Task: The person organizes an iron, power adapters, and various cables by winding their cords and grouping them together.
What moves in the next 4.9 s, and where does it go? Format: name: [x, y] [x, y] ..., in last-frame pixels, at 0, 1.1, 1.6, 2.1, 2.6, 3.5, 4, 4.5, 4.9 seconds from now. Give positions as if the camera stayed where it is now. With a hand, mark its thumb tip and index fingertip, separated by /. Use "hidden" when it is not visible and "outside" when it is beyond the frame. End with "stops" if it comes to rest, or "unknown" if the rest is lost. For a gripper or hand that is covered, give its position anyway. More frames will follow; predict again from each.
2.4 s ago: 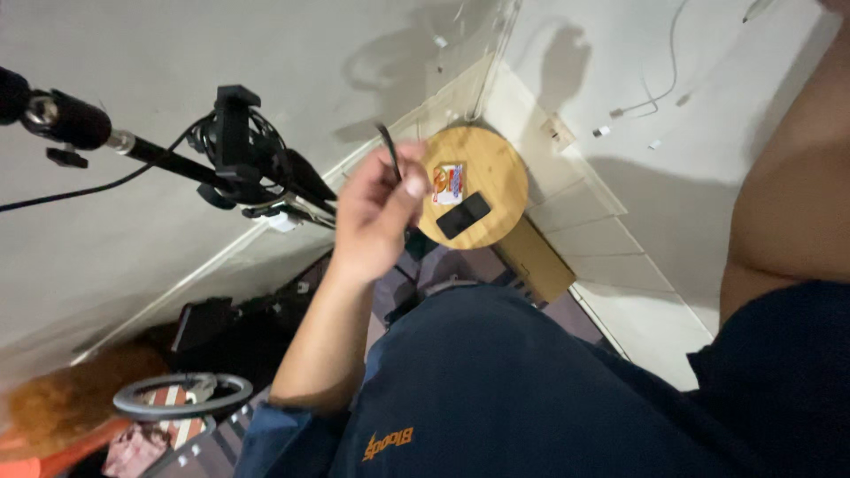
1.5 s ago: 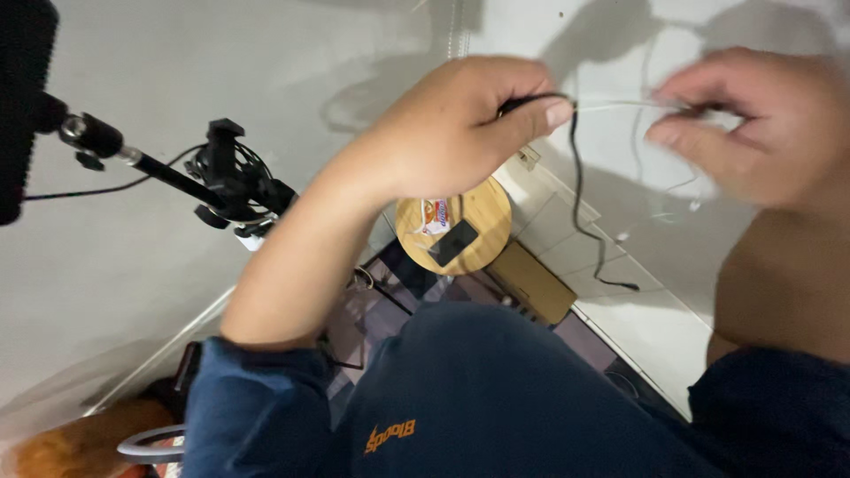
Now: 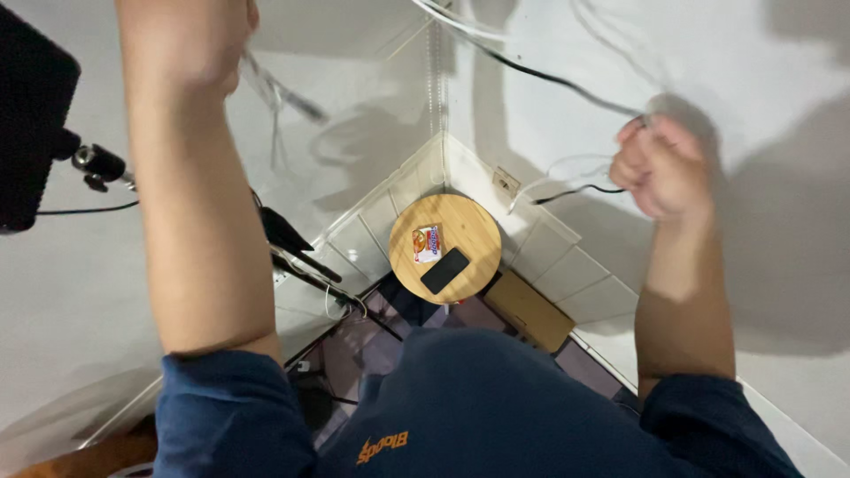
bunch of black and white cables: [511, 56] [631, 101] [605, 135] [611, 137] [630, 141] [542, 138] [593, 117] [585, 129] [558, 186]
left hand: outside [553, 3]/[668, 98] [628, 104]/[642, 118] [614, 132]/[627, 141] [625, 157]/[636, 147] [532, 52]/[559, 56] [590, 60]/[606, 62] [591, 66]/[615, 72] [554, 94]/[548, 31]
right hand: [643, 128]/[629, 140] [670, 48]/[649, 28] [590, 171]/[579, 168] [640, 136]/[639, 107] [669, 79]/[637, 87] [586, 148]/[572, 142] [628, 66]/[618, 46] [608, 69]/[589, 52] [595, 107]/[586, 102]

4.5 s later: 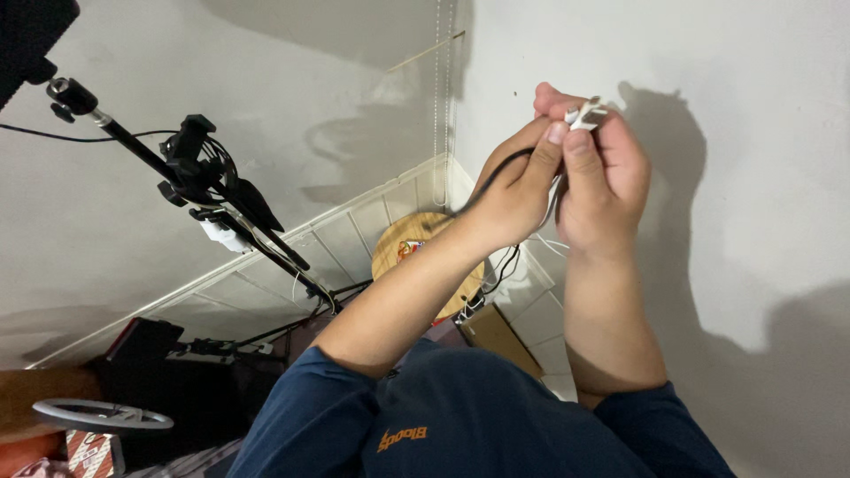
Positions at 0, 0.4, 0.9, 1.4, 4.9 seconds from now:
bunch of black and white cables: [555, 186] [529, 238] [517, 222] [537, 212] [417, 250]
left hand: [560, 126]/[586, 132] [527, 149]/[523, 87] [433, 96]/[468, 84] [428, 85]/[457, 49] unknown
right hand: [576, 131]/[559, 112] [566, 164]/[559, 158] [529, 183]/[520, 184] [579, 163]/[577, 159] [564, 215]/[561, 229]

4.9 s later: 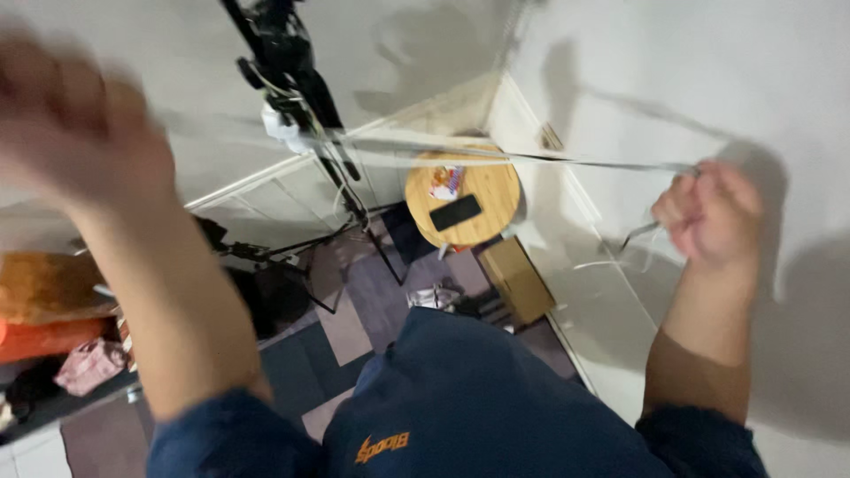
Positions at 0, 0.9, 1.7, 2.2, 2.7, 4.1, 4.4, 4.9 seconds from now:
bunch of black and white cables: [511, 157] [475, 146] [543, 178] [565, 127] [537, 55] [527, 50] [506, 58] [492, 86]
right hand: [710, 181]/[693, 195] [518, 131]/[525, 126] [585, 182]/[584, 199] [595, 148]/[594, 152] [594, 65]/[581, 93] [519, 62]/[503, 64] [501, 50]/[497, 38] [466, 135]/[469, 139]

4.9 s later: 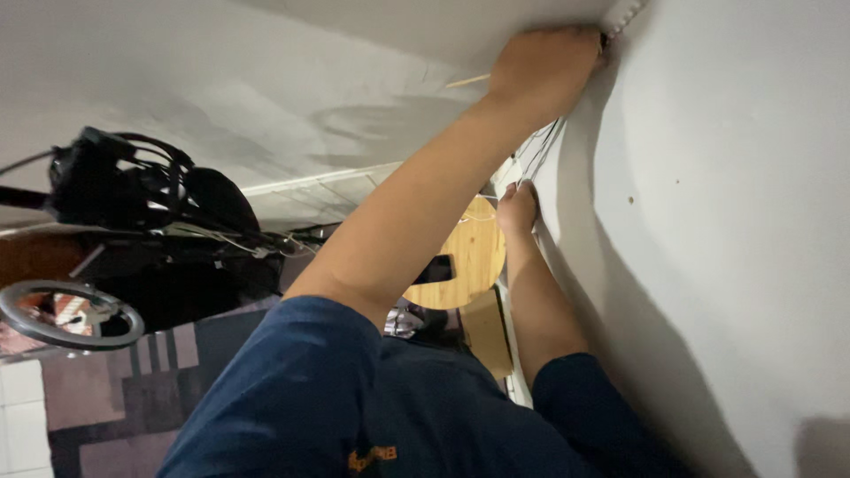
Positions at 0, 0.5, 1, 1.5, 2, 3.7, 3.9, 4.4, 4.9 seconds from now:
bunch of black and white cables: [542, 143] [562, 137] [591, 128] [665, 113] [695, 80] [579, 190] [581, 188] [586, 185] [584, 221]
left hand: [595, 63]/[580, 56] [622, 41]/[618, 50] [643, 65]/[633, 64] unknown
right hand: [513, 183]/[515, 186] [507, 186]/[531, 181] [569, 112]/[587, 105] [645, 115]/[640, 134] [685, 85]/[692, 96] [550, 178]/[580, 163] [556, 144]/[585, 135] [535, 268]/[566, 258] outside

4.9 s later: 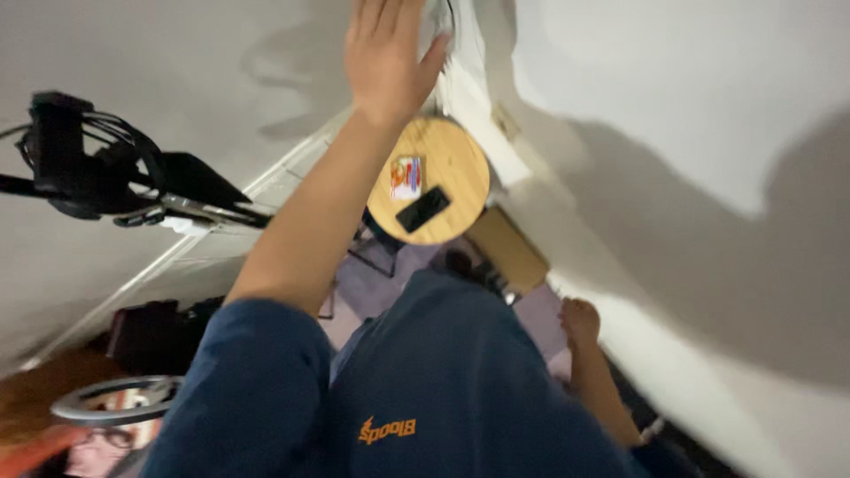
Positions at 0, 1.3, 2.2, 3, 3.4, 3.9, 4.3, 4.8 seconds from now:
black power strip with red cord: hidden [605, 439] [531, 441] [459, 375] [479, 432] [454, 418] outside [473, 448]
left hand: [442, 69]/[425, 29] outside/[533, 466] [528, 450]/[519, 437] [485, 433]/[442, 403] outside/[463, 457] outside outside outside
right hand: [563, 298]/[562, 303] outside [513, 470]/[512, 461] outside outside outside outside outside

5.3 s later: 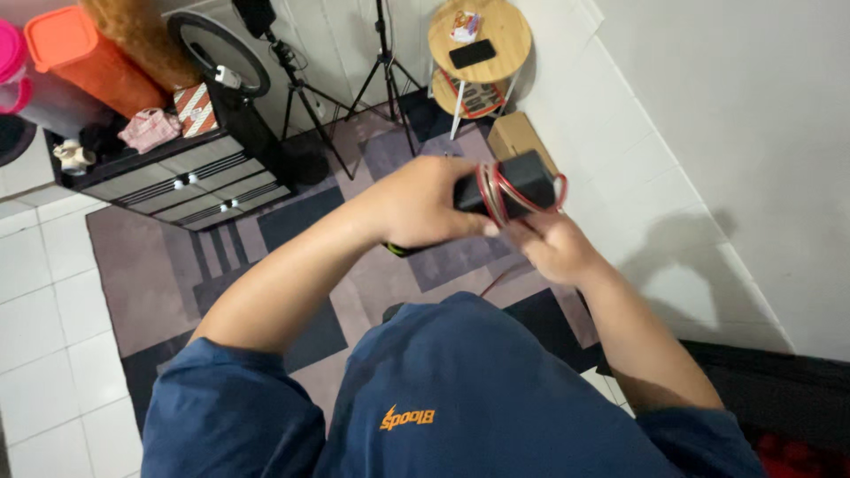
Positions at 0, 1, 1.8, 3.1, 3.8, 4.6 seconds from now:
black power strip with red cord: [489, 194] [488, 157] [522, 263] [525, 190] [491, 129] [551, 246]
left hand: [490, 238]/[493, 187] [499, 220]/[487, 167] [491, 298]/[511, 241] [508, 183]/[513, 153] [512, 154]/[481, 80] [549, 252]/[555, 216]
right hand: [512, 234]/[500, 209] [520, 232]/[516, 211] [537, 220]/[530, 216] [593, 256]/[596, 247] [557, 282]/[547, 244] [543, 277]/[527, 221]

